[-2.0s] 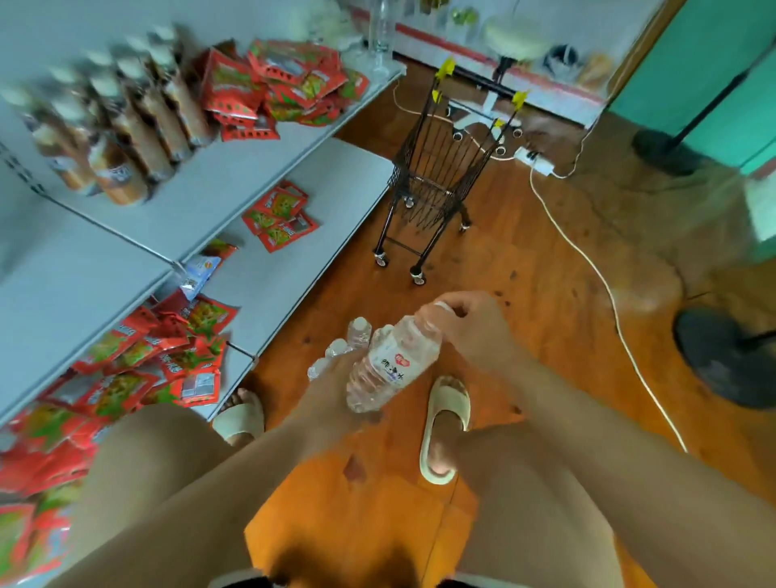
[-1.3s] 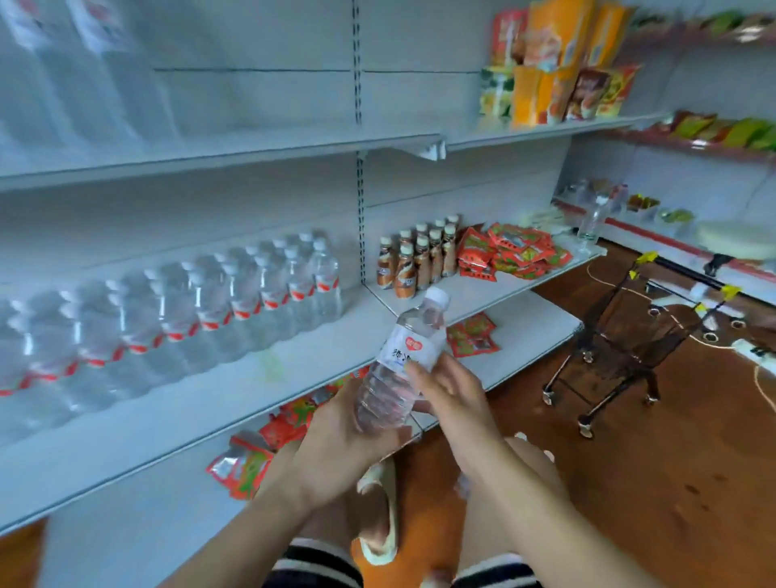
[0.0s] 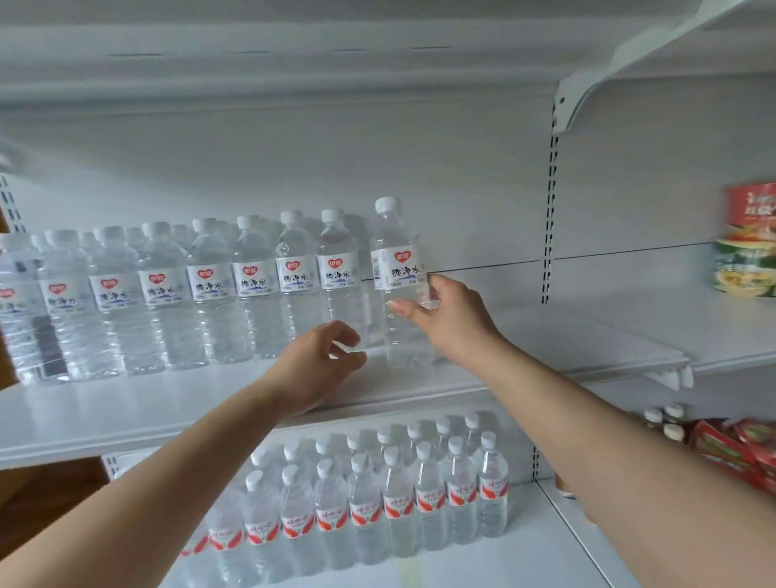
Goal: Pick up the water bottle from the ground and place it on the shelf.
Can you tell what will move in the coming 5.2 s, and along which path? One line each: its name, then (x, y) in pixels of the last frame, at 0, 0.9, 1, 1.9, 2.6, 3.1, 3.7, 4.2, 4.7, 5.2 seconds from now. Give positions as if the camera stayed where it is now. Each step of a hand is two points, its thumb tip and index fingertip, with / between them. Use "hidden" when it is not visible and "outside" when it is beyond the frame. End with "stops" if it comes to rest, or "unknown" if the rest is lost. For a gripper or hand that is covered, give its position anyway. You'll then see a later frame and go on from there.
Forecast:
clear water bottle with white heart-logo label: (400, 281) (381, 275) stops
left hand: (363, 352)/(359, 341) (353, 338)/(361, 327) (350, 329)/(363, 321) outside outside outside outside outside outside outside
right hand: (390, 302)/(405, 291) (385, 308)/(399, 311) (383, 315)/(393, 319) outside outside outside outside outside outside outside

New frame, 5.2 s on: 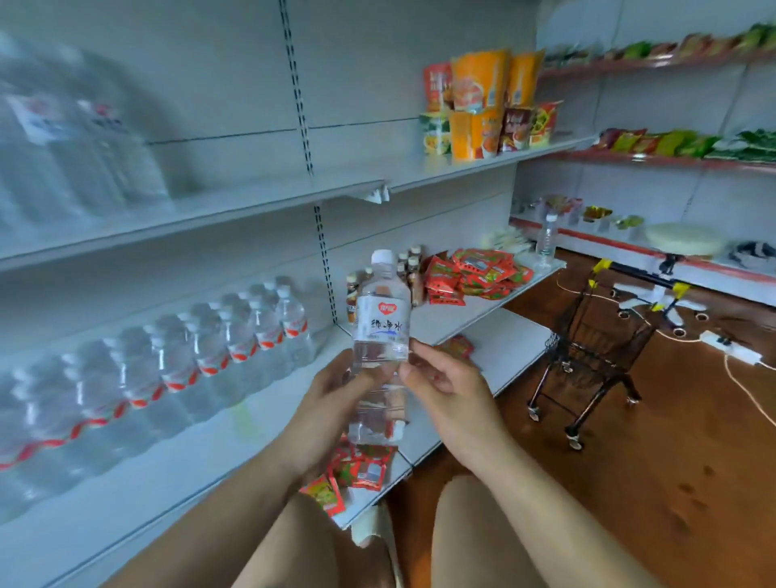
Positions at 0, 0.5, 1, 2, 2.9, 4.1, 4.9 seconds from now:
clear water bottle with white heart-logo label: (382, 348) (237, 248) (114, 112) (81, 110) stops
left hand: (389, 371)/(394, 357) (253, 284)/(232, 244) (122, 129)/(121, 109) (69, 158)/(84, 149) (347, 535)/(353, 539) (469, 491)/(474, 496) (454, 515)/(459, 507)
right hand: (397, 361)/(395, 338) (229, 330)/(252, 239) (117, 194)/(119, 95) (134, 176)/(146, 160) (423, 541)/(419, 551) (504, 508)/(502, 505) (480, 499)/(485, 505)

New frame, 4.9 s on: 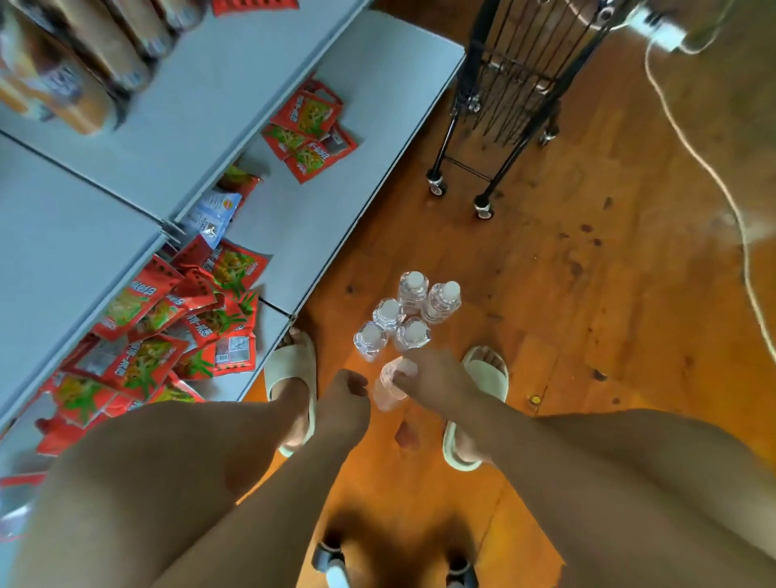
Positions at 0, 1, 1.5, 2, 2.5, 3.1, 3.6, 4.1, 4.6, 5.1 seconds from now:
clear water bottle with white heart-logo label: (394, 382) outside outside hidden hidden hidden hidden hidden hidden hidden
left hand: (360, 401)/(366, 384) outside/(390, 586) outside unknown
right hand: (392, 372)/(399, 373) outside outside unknown

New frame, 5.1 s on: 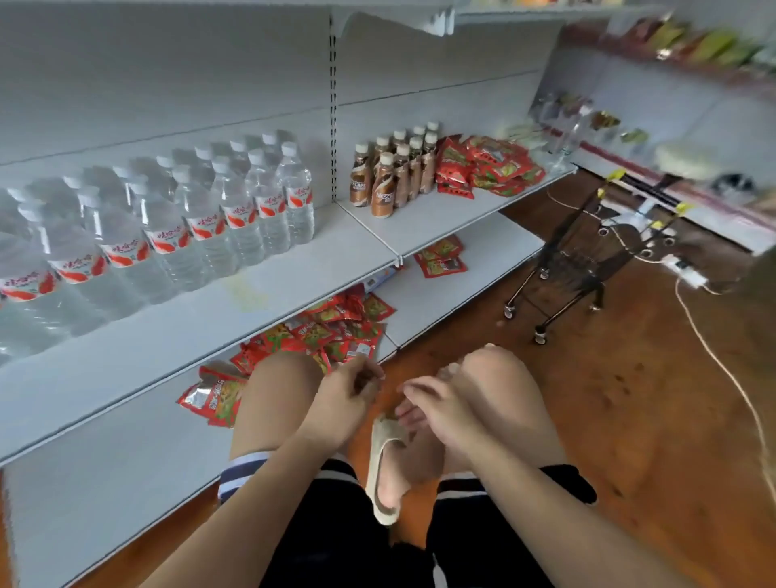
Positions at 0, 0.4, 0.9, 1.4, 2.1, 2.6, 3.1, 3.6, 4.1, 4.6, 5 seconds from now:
clear water bottle with white heart-logo label: (439, 378) (439, 378) (439, 378) (439, 378) (446, 386) (477, 373) (520, 267) (396, 128) outside outside outside
left hand: (370, 386)/(381, 383) (442, 393)/(450, 392) (483, 381)/(492, 379) (463, 368)/(456, 363) (454, 381)/(446, 366) unknown
right hand: (404, 391)/(398, 394) (467, 416)/(460, 415) (512, 399)/(506, 397) (499, 339)/(493, 345) (499, 351)/(493, 353) (496, 379)/(500, 356) (517, 335)/(536, 303) (415, 216)/(434, 163) outside outside outside

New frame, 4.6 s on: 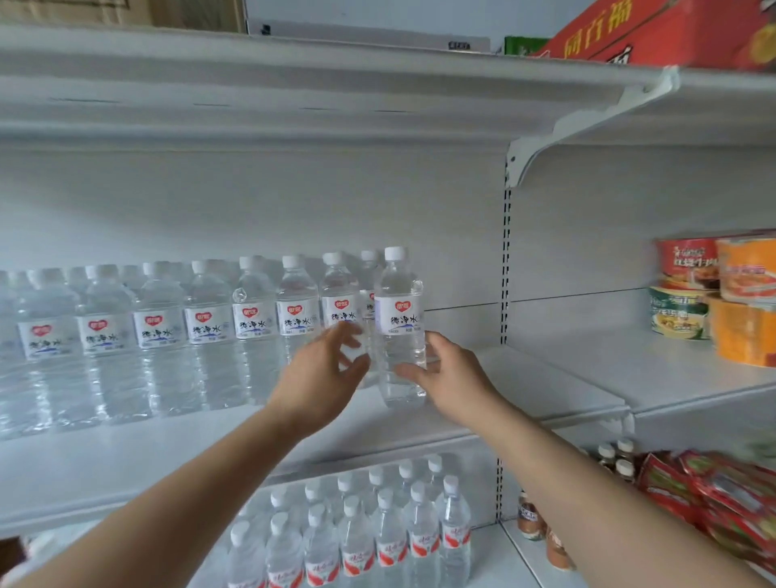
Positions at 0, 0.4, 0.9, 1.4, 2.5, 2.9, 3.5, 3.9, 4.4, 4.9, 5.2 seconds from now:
clear water bottle with white heart-logo label: (400, 325) (384, 318) (380, 312) stops
left hand: (366, 356)/(362, 332) (353, 387)/(351, 365) (344, 391)/(360, 389) outside outside outside outside outside outside outside outside
right hand: (395, 366)/(403, 342) (375, 353)/(387, 344) (428, 393)/(419, 375) outside outside outside outside outside outside outside outside

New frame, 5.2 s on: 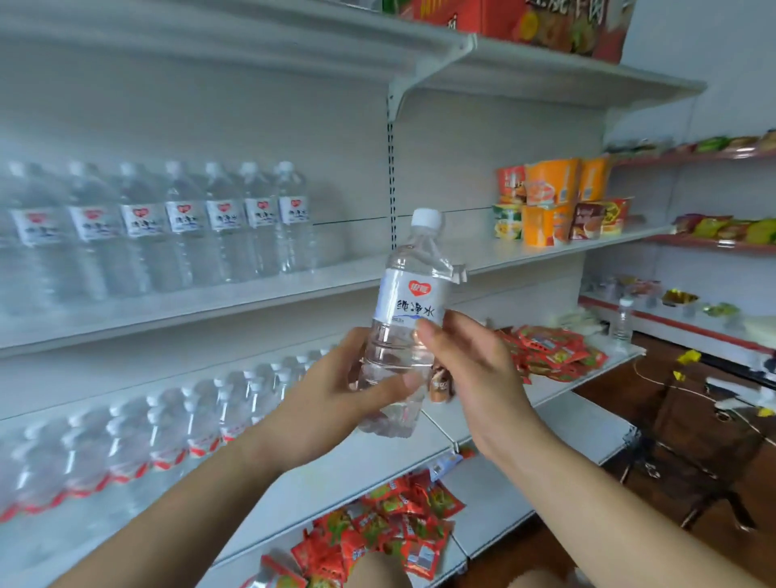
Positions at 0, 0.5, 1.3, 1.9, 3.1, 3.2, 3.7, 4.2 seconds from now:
clear water bottle with white heart-logo label: (406, 323) (361, 225) (344, 213) (323, 215) (318, 210) (318, 210) (318, 210) hidden
left hand: (417, 377)/(405, 345) (372, 274)/(354, 246) (352, 241)/(326, 231) (320, 248)/(317, 253) (341, 237)/(334, 246) (352, 244)/(346, 253) (418, 447)/(422, 454) (450, 572)/(458, 582)
right hand: (422, 331)/(410, 319) (359, 241)/(359, 222) (339, 234)/(343, 223) (321, 237)/(319, 233) (374, 272)/(375, 255) (387, 274)/(387, 257) (481, 453)/(470, 446) outside

